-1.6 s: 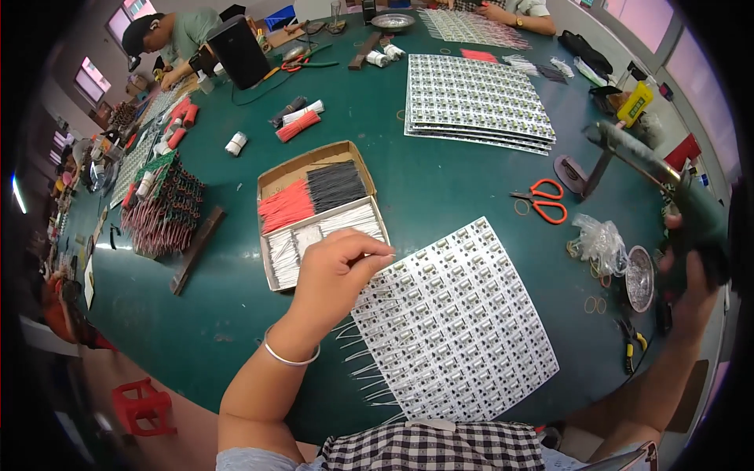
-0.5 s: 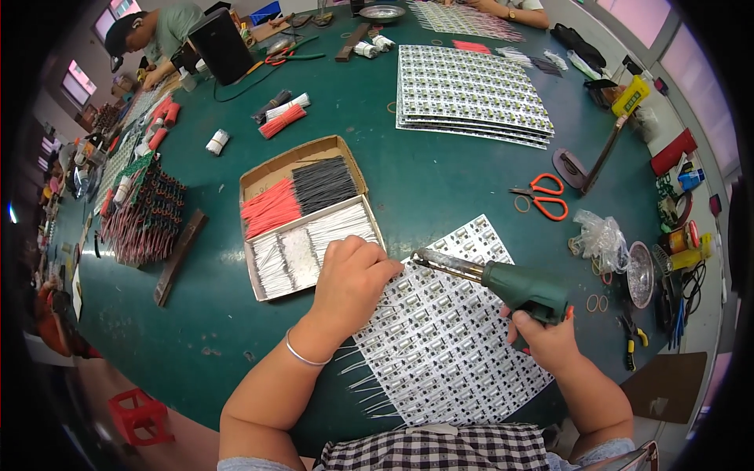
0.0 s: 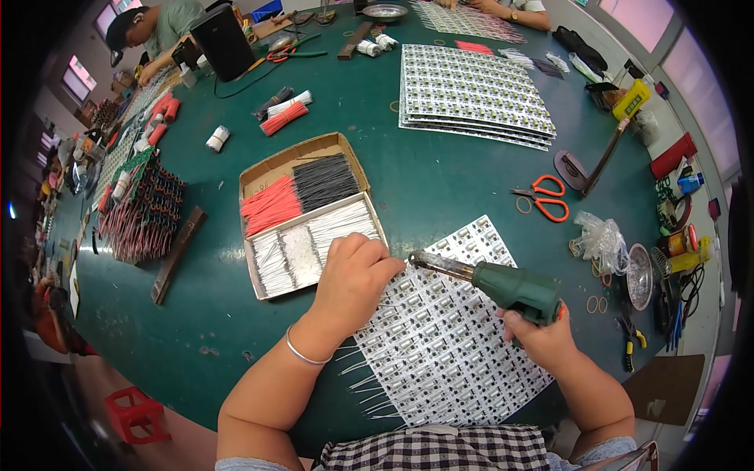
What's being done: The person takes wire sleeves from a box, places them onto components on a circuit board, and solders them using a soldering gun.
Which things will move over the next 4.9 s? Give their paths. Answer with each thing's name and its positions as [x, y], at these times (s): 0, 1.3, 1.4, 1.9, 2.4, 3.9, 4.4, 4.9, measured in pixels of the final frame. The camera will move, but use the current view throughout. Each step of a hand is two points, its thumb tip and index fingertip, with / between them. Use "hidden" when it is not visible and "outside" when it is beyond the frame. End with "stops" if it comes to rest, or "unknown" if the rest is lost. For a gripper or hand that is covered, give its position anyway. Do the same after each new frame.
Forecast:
green soldering gun: [500, 283] [498, 287] [498, 287] [506, 283] [559, 301] [565, 307] [568, 309] [560, 312]
small bunch of white wires: hidden hidden hidden hidden hidden hidden [273, 241] [273, 328]
left hand: [384, 274]/[399, 268] [383, 274]/[397, 268] [382, 273]/[397, 268] [382, 274]/[397, 268] outside [268, 254]/[271, 247] [271, 251]/[269, 244] [278, 325]/[280, 317]
right hand: [506, 316]/[503, 297] [501, 321]/[501, 300] [502, 322]/[502, 300] [511, 319]/[508, 292] [559, 334]/[554, 302] [567, 337]/[564, 308] [567, 338]/[563, 311] [560, 344]/[557, 315]

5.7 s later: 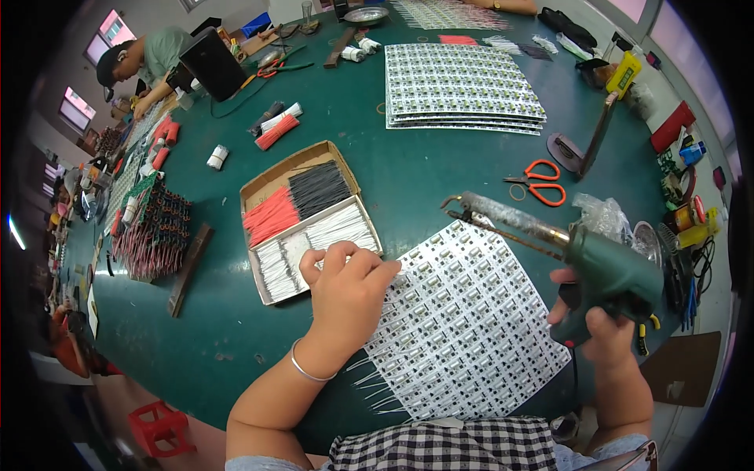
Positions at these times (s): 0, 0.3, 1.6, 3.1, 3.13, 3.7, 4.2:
green soldering gun: [593, 259] [532, 285] [504, 298] [517, 299] [519, 299] [507, 311] [498, 314]
small bunch of white wires: [399, 267] [401, 266] hidden [408, 274] stops
right hand: [586, 313]/[573, 255] [534, 323]/[527, 287] [504, 335]/[510, 302] [517, 337]/[519, 307] [520, 336]/[522, 305] [511, 343]/[512, 316] [498, 353]/[508, 314]

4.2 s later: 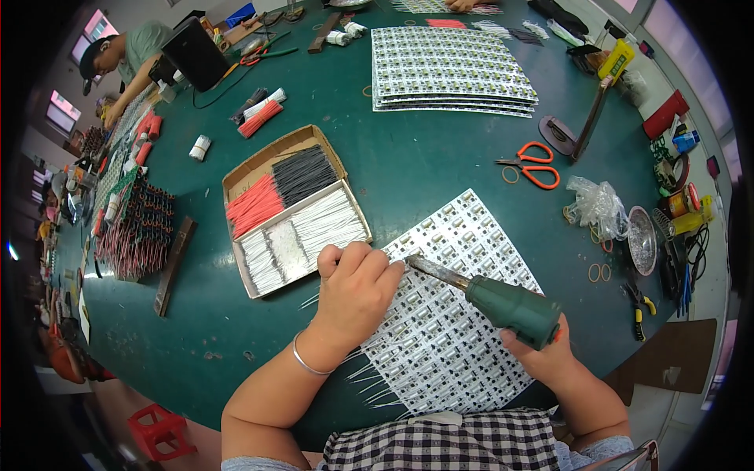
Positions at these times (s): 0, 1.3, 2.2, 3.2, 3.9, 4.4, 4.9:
green soldering gun: [494, 300] [504, 307] [519, 310] [494, 329] [515, 320] [499, 322] [528, 314]
small bunch of white wires: [404, 265] [410, 275] [410, 276] [414, 282] stops
left hand: [391, 276]/[396, 271] [393, 287]/[404, 280] [395, 287]/[403, 281] [398, 295]/[405, 288] stops
right hand: [495, 341]/[504, 300] [506, 347]/[509, 323] [520, 345]/[518, 316] [504, 363]/[509, 326] [511, 360]/[521, 321] [501, 360]/[510, 318] [521, 351]/[528, 319]

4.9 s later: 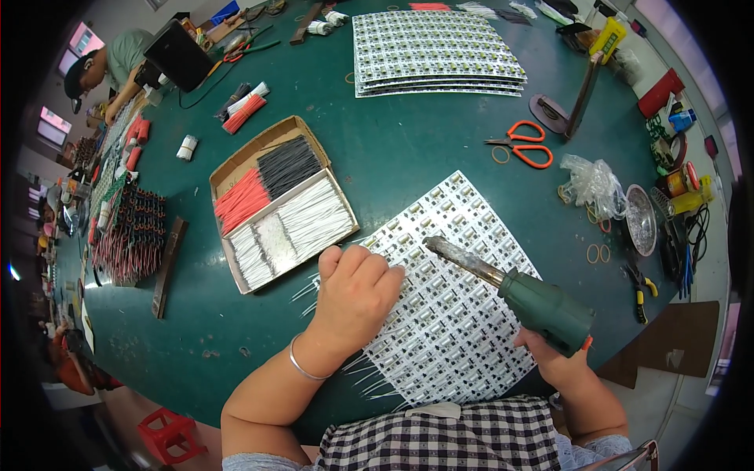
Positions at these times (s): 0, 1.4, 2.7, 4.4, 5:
green soldering gun: [524, 298] [504, 311] [506, 321] [518, 344] [509, 346]
small bunch of white wires: [403, 270] [411, 277] [414, 285] [419, 292] [421, 292]
left hand: [389, 284]/[396, 277] [396, 289]/[403, 284] [400, 298]/[409, 293] [408, 304]/[415, 300] [409, 301]/[415, 300]
right hand: [519, 337]/[525, 304] [510, 351]/[517, 309] [508, 361]/[519, 316] [506, 383]/[517, 349] [502, 384]/[513, 346]

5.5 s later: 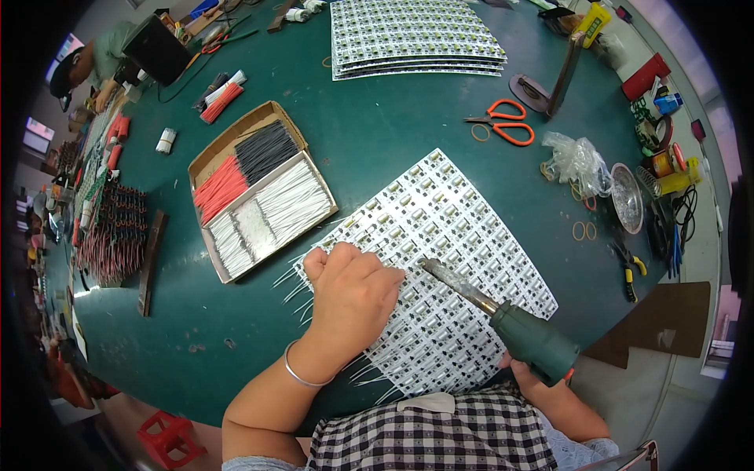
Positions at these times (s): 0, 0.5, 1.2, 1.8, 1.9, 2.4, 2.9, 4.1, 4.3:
green soldering gun: [516, 327] [512, 327] [499, 332] [523, 339] [515, 341] [509, 336] [509, 338] [557, 305] [554, 302]
small bunch of white wires: [404, 273] [411, 280] [410, 278] [417, 286] [417, 287] [417, 289] [418, 289] hidden hidden
left hand: [393, 283]/[398, 280] [397, 290]/[406, 286] [397, 289]/[404, 287] [403, 297]/[411, 293] [404, 297]/[411, 294] [406, 298]/[411, 295] [407, 296]/[413, 294] [240, 246]/[234, 241] [238, 246]/[231, 243]
right hand: [502, 362]/[505, 337] [503, 363]/[502, 341] [495, 365]/[505, 326] [513, 372]/[515, 344] [507, 372]/[507, 348] [503, 373]/[505, 346] [506, 367]/[511, 337] [548, 341]/[552, 307] [546, 339]/[550, 304]

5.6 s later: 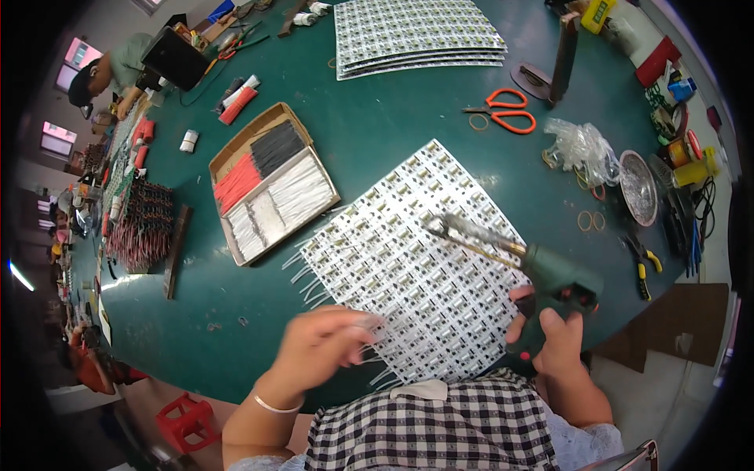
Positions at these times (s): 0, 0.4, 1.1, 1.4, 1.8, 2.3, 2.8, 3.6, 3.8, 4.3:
green soldering gun: [543, 270] [477, 315] [518, 351] [508, 355] [477, 365] [495, 342] [539, 346] [485, 316] [567, 299] [563, 314]
small bunch of white wires: [370, 324] [441, 351] [457, 361] [465, 372] [465, 367] [465, 361] [465, 362] [459, 345] [425, 344] [413, 289]
left hand: [354, 329]/[368, 323] [441, 357]/[448, 360] [455, 370]/[467, 369] [461, 373]/[470, 374] [464, 368]/[472, 369] [467, 366]/[474, 366] [465, 369]/[472, 366] [461, 354]/[469, 355] [416, 347]/[436, 340] [390, 298]/[405, 288]
right hand: [542, 314]/[533, 274] [482, 373]/[463, 312] [519, 399]/[501, 339] [503, 401]/[484, 355] [468, 396]/[472, 374] [498, 383]/[488, 350] [534, 399]/[516, 334] [497, 362]/[490, 326] [584, 344]/[550, 292] [545, 355]/[547, 308]

